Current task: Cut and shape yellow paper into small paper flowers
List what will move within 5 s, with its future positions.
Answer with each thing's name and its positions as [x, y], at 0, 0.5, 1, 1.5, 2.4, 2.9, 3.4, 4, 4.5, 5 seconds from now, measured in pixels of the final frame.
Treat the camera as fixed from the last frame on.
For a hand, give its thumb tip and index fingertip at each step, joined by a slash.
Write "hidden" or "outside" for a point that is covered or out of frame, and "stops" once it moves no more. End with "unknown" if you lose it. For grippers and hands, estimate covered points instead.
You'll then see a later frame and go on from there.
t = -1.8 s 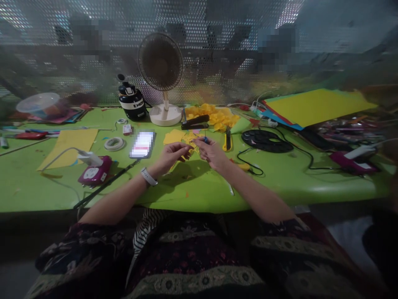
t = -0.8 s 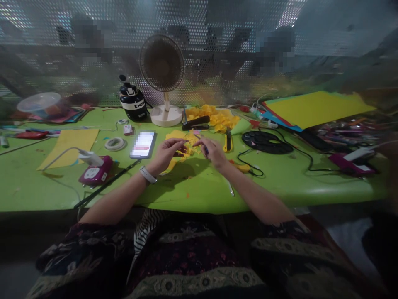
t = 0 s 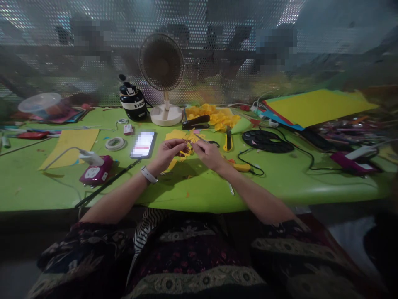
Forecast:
right hand: [192, 144]/[196, 153] [191, 146]/[197, 155] [190, 147]/[196, 155] [189, 149]/[190, 152] [188, 150]/[188, 148] [189, 146]/[189, 148] [187, 149]/[188, 147] [189, 147]/[188, 147] [190, 147]/[188, 148] [189, 148]/[186, 145]

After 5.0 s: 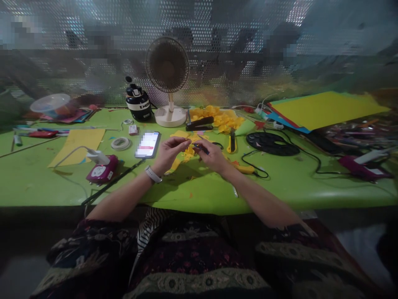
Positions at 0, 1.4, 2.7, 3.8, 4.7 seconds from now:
left hand: [189, 143]/[187, 142] [190, 144]/[188, 144] [187, 140]/[186, 140] [187, 140]/[186, 141] [195, 153]/[196, 151]
right hand: [193, 148]/[190, 146] [193, 151]/[190, 147] [192, 153]/[190, 149] [196, 156]/[194, 159] [197, 151]/[195, 151]

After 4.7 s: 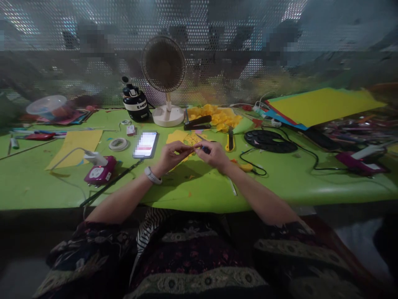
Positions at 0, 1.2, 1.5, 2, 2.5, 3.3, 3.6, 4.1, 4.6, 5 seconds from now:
small yellow paper flower: [192, 148] [185, 150] [186, 149] [185, 151] [186, 151] [186, 151] [187, 151] [187, 142] [186, 138] [185, 138]
thin blue-handled curling tool: [205, 149] [207, 148] [207, 148] [225, 132] [223, 144] [225, 145] [225, 145] hidden hidden hidden
yellow hot glue gun: [241, 167] [241, 167] [241, 167] [241, 167] [241, 167] [228, 163] [227, 164] [223, 143] [202, 143] [200, 146]
left hand: [193, 152]/[194, 151] [179, 138]/[178, 143] [181, 139]/[179, 144] [182, 144]/[181, 145] [182, 144]/[181, 146] [182, 150]/[181, 149] [185, 148]/[183, 149] [186, 143]/[183, 143] stops

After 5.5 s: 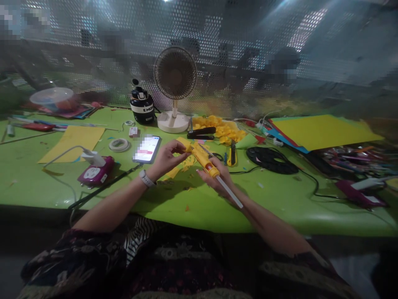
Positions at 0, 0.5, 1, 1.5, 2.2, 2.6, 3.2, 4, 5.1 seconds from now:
yellow hot glue gun: [206, 160] [205, 160] [205, 160] [205, 160] [205, 160] [205, 161] [206, 161] [205, 163] [217, 186]
right hand: [197, 172]/[207, 170] [198, 173]/[207, 170] [197, 172]/[208, 171] [196, 173]/[208, 172] [196, 172]/[209, 172] [196, 172]/[210, 172] [197, 172]/[210, 172] [196, 175]/[208, 173] [210, 169]/[210, 163]

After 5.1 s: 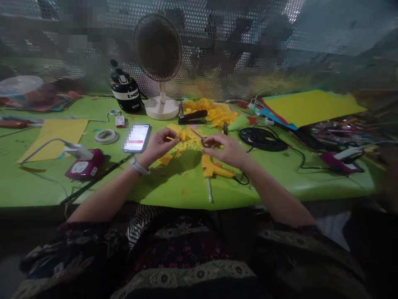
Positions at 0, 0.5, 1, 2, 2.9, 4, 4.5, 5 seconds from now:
small yellow paper flower: [185, 135] [187, 137] [192, 135] [191, 136] [187, 141] [186, 143] stops
left hand: [180, 140]/[177, 139] [183, 141]/[181, 137] [183, 163]/[186, 157] [185, 152]/[184, 152] [185, 143]/[183, 144] stops
right hand: [202, 152]/[203, 146] [194, 139]/[196, 141] [199, 135]/[201, 139] [199, 137]/[199, 140] [191, 146]/[190, 146] [190, 148]/[188, 148] stops

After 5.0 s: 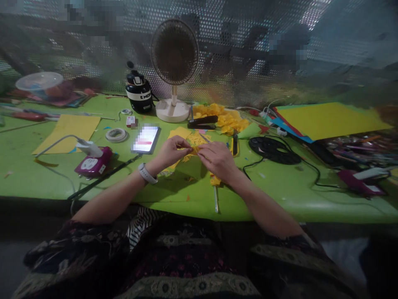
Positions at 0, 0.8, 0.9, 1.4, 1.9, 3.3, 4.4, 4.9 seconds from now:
left hand: [192, 149]/[190, 150] [193, 149]/[190, 150] [193, 149]/[190, 150] [194, 146]/[192, 145] [194, 149]/[192, 141] [196, 153]/[195, 154] stops

